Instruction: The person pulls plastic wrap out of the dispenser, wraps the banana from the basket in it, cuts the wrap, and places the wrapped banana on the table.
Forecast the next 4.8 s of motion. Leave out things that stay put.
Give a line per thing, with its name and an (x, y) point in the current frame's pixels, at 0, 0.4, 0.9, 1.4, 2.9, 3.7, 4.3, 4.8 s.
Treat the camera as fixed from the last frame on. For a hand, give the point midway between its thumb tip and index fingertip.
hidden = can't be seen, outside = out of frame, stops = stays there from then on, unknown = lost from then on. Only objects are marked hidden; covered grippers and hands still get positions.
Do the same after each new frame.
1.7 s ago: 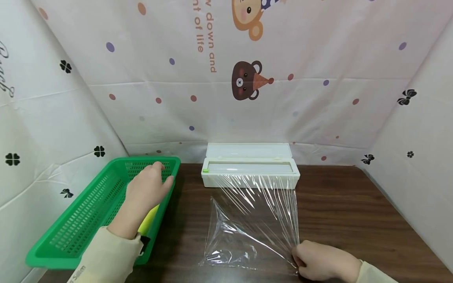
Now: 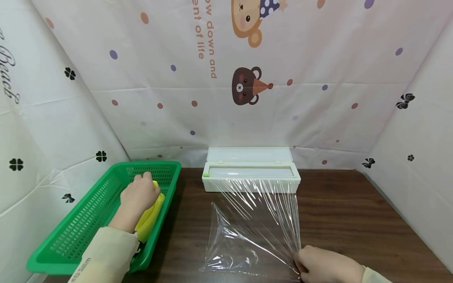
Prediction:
yellow banana bunch: (149, 215) (149, 215) (148, 216) (149, 216) (146, 218) (145, 208) (145, 204) (147, 199)
left hand: (152, 184) (155, 183) (154, 187) (153, 188) (144, 193) (142, 184) (141, 178) (140, 170)

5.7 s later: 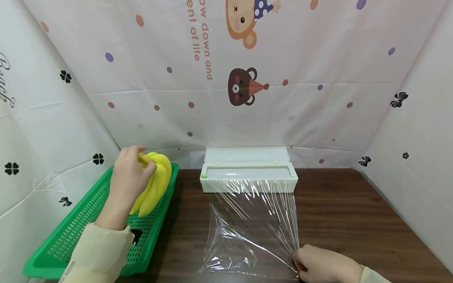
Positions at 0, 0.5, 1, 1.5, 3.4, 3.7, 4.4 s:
yellow banana bunch: (154, 185) (159, 182) (167, 181) (177, 182) (222, 192) (227, 194) (242, 197)
left hand: (145, 156) (151, 154) (159, 152) (170, 155) (220, 165) (227, 168) (246, 172)

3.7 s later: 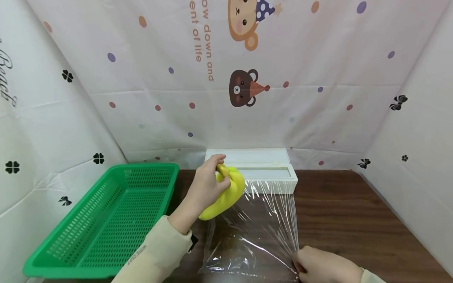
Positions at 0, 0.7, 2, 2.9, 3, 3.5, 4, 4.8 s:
yellow banana bunch: (227, 195) (243, 198) (250, 205) (251, 214) (251, 213) stops
clear plastic wrap sheet: hidden (252, 230) (258, 233) (260, 238) stops
left hand: (227, 169) (247, 173) (274, 189) (280, 203) (282, 202) stops

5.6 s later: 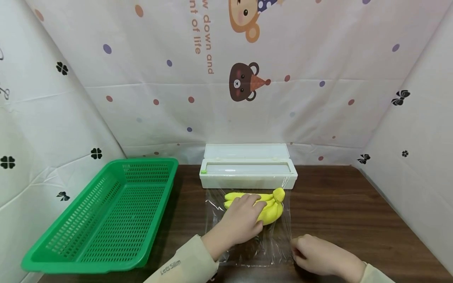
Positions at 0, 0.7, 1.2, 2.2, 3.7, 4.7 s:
clear plastic wrap sheet: (259, 237) (259, 237) (259, 237) (252, 232) (253, 230) (255, 229)
left hand: (266, 214) (252, 220) (243, 227) (218, 256) (207, 264) (207, 253)
right hand: (298, 261) (299, 259) (299, 260) (301, 261) (304, 264) (309, 257)

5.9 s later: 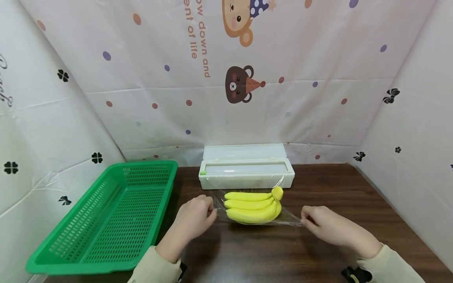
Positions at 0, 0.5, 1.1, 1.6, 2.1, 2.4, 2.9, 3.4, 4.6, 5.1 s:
left hand: (212, 215) (213, 207) (214, 203) (214, 205) (215, 207) (217, 207) (220, 208) (222, 209) (223, 211) (237, 211)
right hand: (305, 225) (302, 216) (299, 211) (297, 213) (295, 213) (293, 212) (284, 210) (282, 209) (278, 212) (279, 212)

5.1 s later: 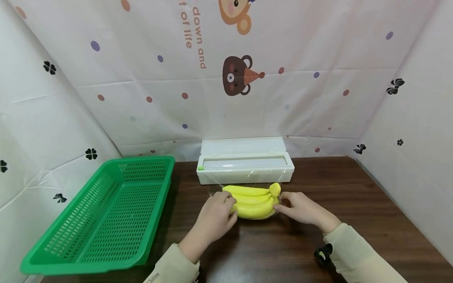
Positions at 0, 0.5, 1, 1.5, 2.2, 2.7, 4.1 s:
left hand: (236, 209) (256, 222) (255, 219) (255, 210) (253, 210) (254, 208) (247, 203)
right hand: (278, 208) (278, 209) (277, 209) (277, 210) (276, 203) (264, 208) (257, 202)

